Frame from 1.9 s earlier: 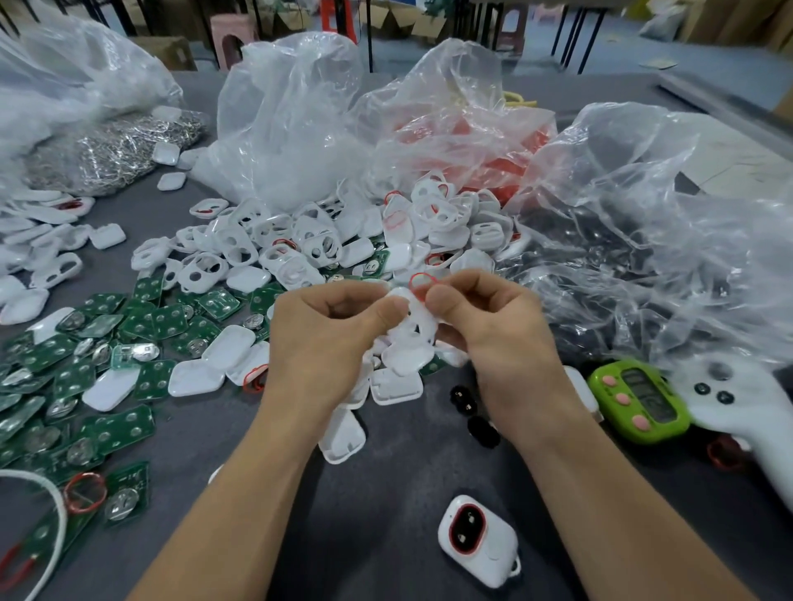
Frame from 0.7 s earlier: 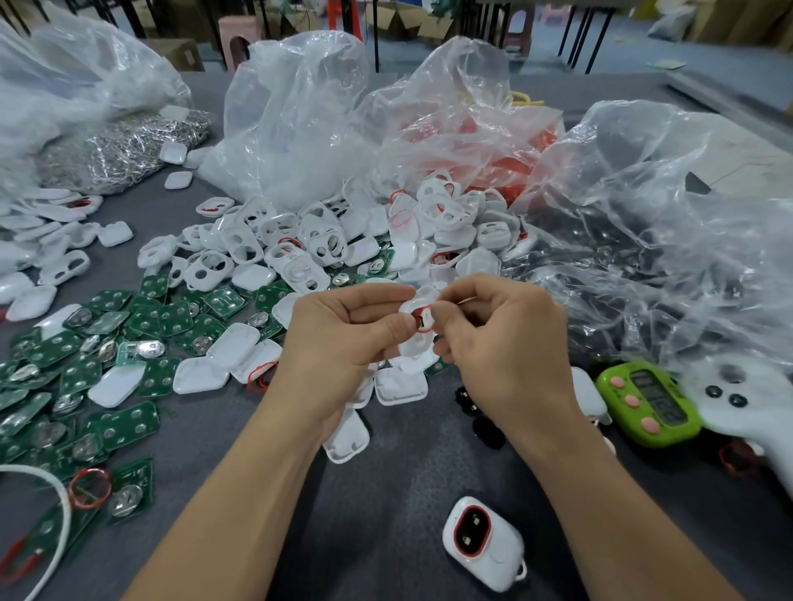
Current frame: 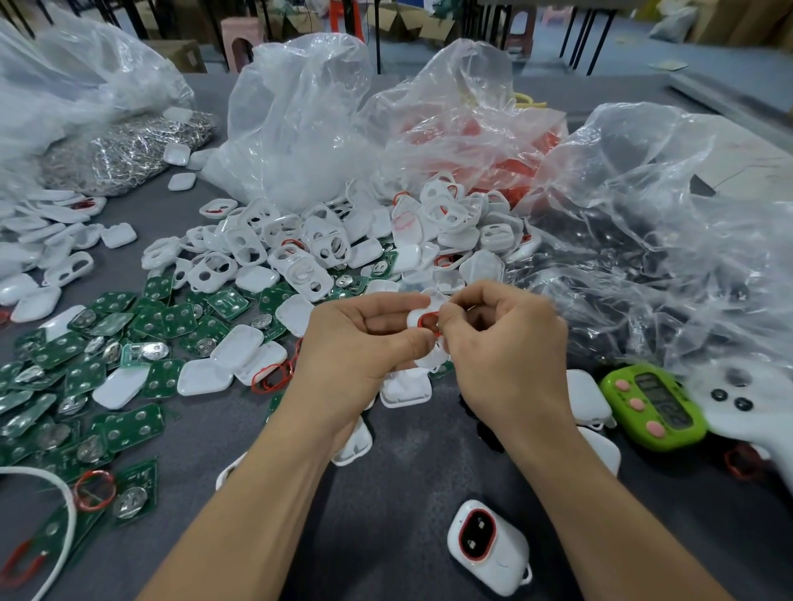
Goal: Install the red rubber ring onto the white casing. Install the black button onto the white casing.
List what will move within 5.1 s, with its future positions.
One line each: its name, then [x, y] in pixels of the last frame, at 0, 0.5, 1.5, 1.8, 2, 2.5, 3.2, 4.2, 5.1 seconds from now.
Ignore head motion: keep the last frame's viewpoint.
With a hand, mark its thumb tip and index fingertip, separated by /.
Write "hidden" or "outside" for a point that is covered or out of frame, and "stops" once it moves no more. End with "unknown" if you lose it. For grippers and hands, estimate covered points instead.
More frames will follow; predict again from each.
white casing with cutouts: [428, 325] [421, 338] [432, 355] [426, 336] [430, 335] [431, 305] [328, 284] [380, 301] [414, 314]
red rubber ring: [430, 322] [421, 325] [431, 340] [425, 324] [430, 320] [433, 299] [325, 270] [377, 290] [415, 303]
clear plastic bag of black buttons: [653, 257] [653, 257] [653, 257] [653, 257] [653, 257] [653, 257] [653, 257] [701, 238] [701, 244]
left hand: [430, 340]/[435, 303] [427, 342]/[427, 306] [426, 377]/[448, 325] [425, 358]/[440, 306] [425, 330]/[436, 299] [419, 303]/[403, 261] [332, 273]/[338, 271] [386, 310]/[387, 291] [410, 317]/[423, 287]
right hand: [442, 302]/[443, 317] [418, 335]/[434, 318] [424, 382]/[435, 319] [434, 327]/[431, 305] [434, 320]/[439, 307] [432, 304]/[418, 295] [447, 273]/[423, 274] [580, 252]/[561, 246] [455, 315]/[455, 294]

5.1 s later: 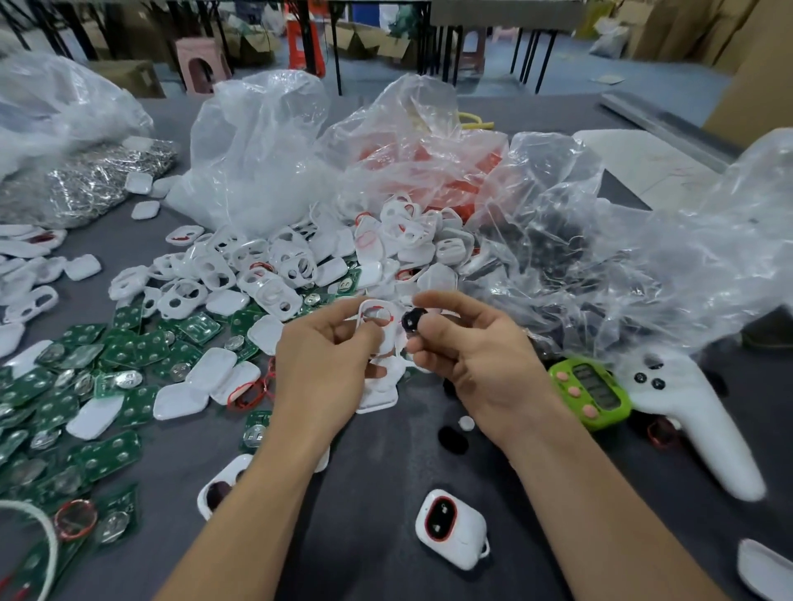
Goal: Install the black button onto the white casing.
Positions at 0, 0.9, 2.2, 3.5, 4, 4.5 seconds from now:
white casing with cutouts: [378, 326] [400, 334] [407, 339] [414, 344] [415, 348] [417, 353]
black oval button: [414, 321] [410, 329] [405, 332] [414, 341] stops
left hand: [375, 329]/[385, 301] [401, 329]/[433, 341] [393, 329]/[424, 335] [406, 347]/[414, 335] [406, 346]/[424, 331] [406, 354]/[425, 333]
right hand: [413, 325]/[412, 306] [393, 337]/[399, 321] [413, 348]/[413, 327] [410, 362]/[409, 347] [413, 360]/[410, 341] [417, 335]/[414, 327]

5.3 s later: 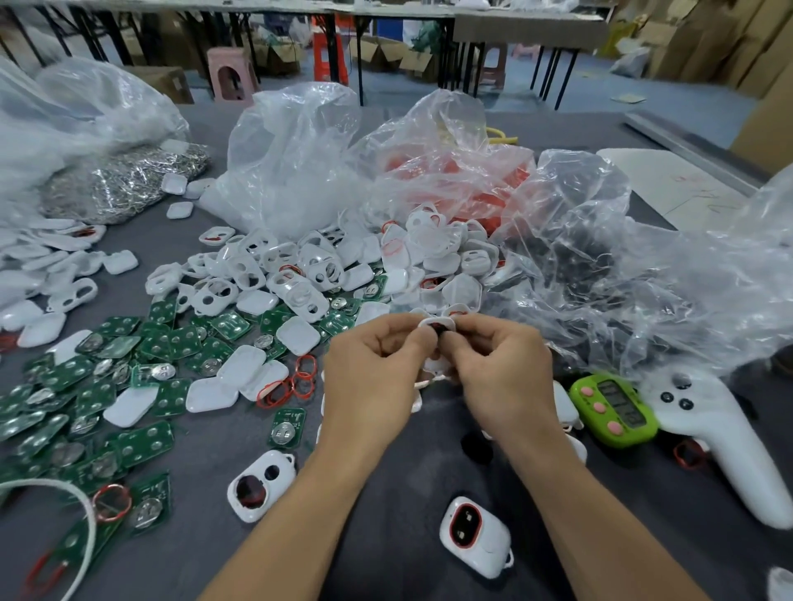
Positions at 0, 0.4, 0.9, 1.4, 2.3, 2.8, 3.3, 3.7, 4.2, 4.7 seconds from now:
white casing with cutouts: [436, 337] [417, 330] [295, 286] [264, 283] [243, 280] [257, 279] [300, 289] [312, 295] [320, 299] [356, 314]
black oval button: [437, 328] [411, 318] [288, 281] [255, 277] [236, 274] [249, 273] [294, 281] [308, 285] [315, 290] [349, 305]
left hand: [423, 332]/[434, 325] [408, 325]/[423, 301] [275, 275]/[304, 263] [238, 273]/[276, 262] [214, 267]/[258, 257] [228, 266]/[267, 257] [278, 275]/[306, 269] [297, 280]/[320, 271] [303, 284]/[327, 276] [354, 315]/[372, 281]
right hand: [433, 329]/[427, 323] [408, 326]/[403, 298] [380, 271]/[370, 273] [398, 291]/[378, 283] [379, 313]/[364, 308] [375, 369]/[378, 373] [359, 365]/[360, 375] [356, 385]/[344, 398] [391, 387]/[377, 405] [395, 329]/[403, 318]

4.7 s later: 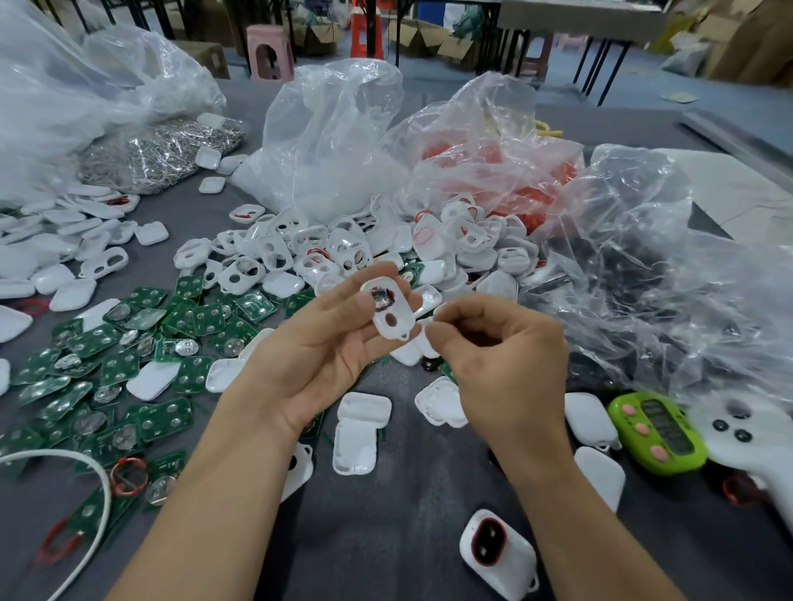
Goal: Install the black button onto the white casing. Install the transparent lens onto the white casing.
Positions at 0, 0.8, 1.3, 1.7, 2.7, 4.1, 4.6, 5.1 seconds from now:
white casing with cutouts: [388, 307] [409, 323] [420, 325] [422, 330] [347, 278] [397, 325] [407, 342] [397, 324]
black oval button: [382, 297] [403, 312] [415, 315] [417, 320] [339, 270] [391, 310] [405, 327] [396, 310]
translucent lens pad: hidden hidden hidden hidden hidden [413, 317] [409, 339] [397, 322]
left hand: [388, 308]/[406, 272] [418, 333]/[424, 288] [423, 331]/[434, 290] [422, 336]/[439, 291] [336, 276]/[357, 245] [383, 305]/[415, 294] [397, 318]/[429, 313] [386, 302]/[420, 288]
right hand: [426, 326]/[436, 315] [418, 326]/[422, 310] [419, 324]/[431, 312] [418, 332]/[450, 327] [450, 327]/[446, 327] [422, 310]/[431, 302] [409, 321]/[420, 318] [415, 319]/[397, 292]

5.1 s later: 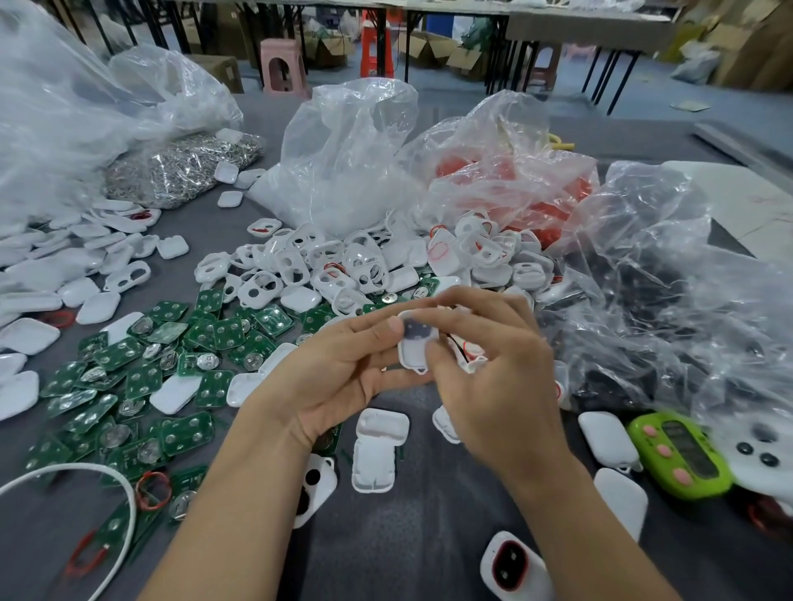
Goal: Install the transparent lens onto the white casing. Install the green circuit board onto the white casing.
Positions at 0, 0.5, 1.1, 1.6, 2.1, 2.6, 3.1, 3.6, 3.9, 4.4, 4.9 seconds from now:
white casing with cutouts: [418, 342] [409, 328] [351, 294] [366, 303] [383, 314] [348, 293] [353, 303] [353, 306] [339, 296] [313, 289] [374, 310]
black oval button: [416, 328] [406, 317] [347, 283] [362, 292] [381, 303] [346, 282] [350, 293] [350, 296] [335, 286] [309, 279] [369, 299]
translucent lens pad: [418, 340] [409, 327] [351, 291] [366, 300] [383, 312] [347, 291] [352, 302] [353, 304] [339, 295] [313, 288] [374, 309]
green circuit board: [327, 441] [327, 441] [327, 441] [327, 441] [327, 441] [327, 441] [327, 441] [327, 441] [327, 441] [323, 435] [433, 341]
green circuit board: hidden hidden hidden [437, 296] [466, 331] hidden hidden hidden hidden hidden hidden
white back cover: [383, 425] [383, 425] [383, 425] [383, 425] [383, 425] [383, 425] [383, 425] [385, 427] [399, 427] stops
left hand: [407, 320]/[439, 305] [395, 312]/[424, 294] [332, 274]/[363, 265] [351, 281]/[380, 272] [373, 294]/[403, 289] [328, 274]/[363, 265] [332, 284]/[369, 279] [329, 285]/[367, 281] [321, 279]/[355, 272] [290, 273]/[328, 262] [358, 293]/[383, 280]
right hand: [435, 337]/[418, 310] [444, 335]/[424, 287] [429, 277]/[430, 265] [456, 293]/[453, 285] [485, 319]/[481, 322] [423, 399]/[392, 398] [439, 414]/[419, 421] [432, 417]/[410, 419] [412, 369]/[399, 356] [333, 432]/[300, 408] [434, 353]/[421, 319]

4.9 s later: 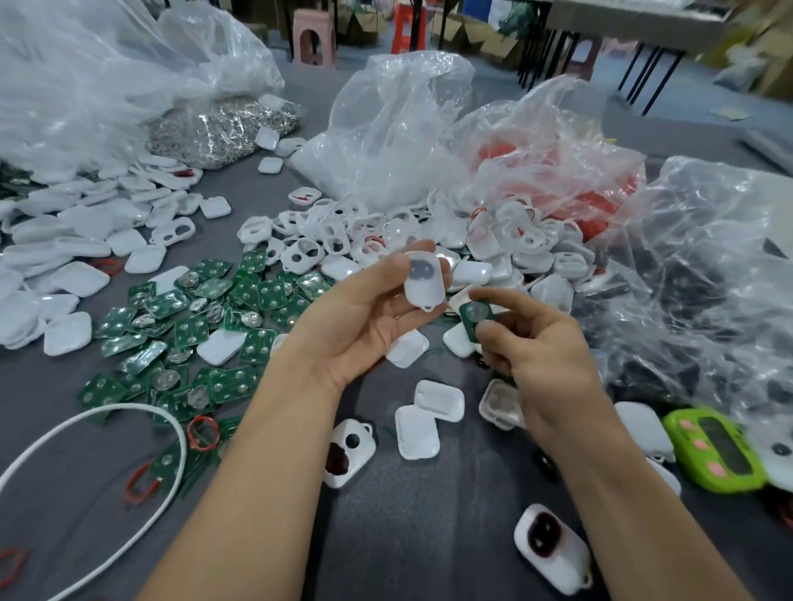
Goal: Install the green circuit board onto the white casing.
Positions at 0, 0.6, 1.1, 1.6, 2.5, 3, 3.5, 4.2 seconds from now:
white casing with cutouts: [424, 280] [463, 314] [475, 347] [475, 342] [480, 336] [478, 329] [480, 337] [479, 341]
black oval button: [420, 269] [466, 301] hidden hidden hidden hidden hidden hidden
translucent lens pad: [424, 279] [460, 313] hidden hidden hidden hidden hidden hidden
green circuit board: [477, 317] [493, 317] [483, 343] [477, 340] [481, 335] [479, 326] [482, 334] [481, 338]
left hand: [410, 262]/[436, 251] [456, 287]/[488, 285] [480, 316]/[510, 319] [477, 312]/[506, 317] [479, 347]/[507, 317] [478, 343]/[505, 311] [483, 342]/[505, 319] [480, 345]/[513, 322]
right hand: [475, 330]/[467, 294] [498, 310]/[511, 301] [488, 323]/[499, 320] [483, 318]/[494, 313] [480, 305]/[511, 346] [506, 307]/[508, 308] [499, 315]/[507, 319] [495, 322]/[489, 309]

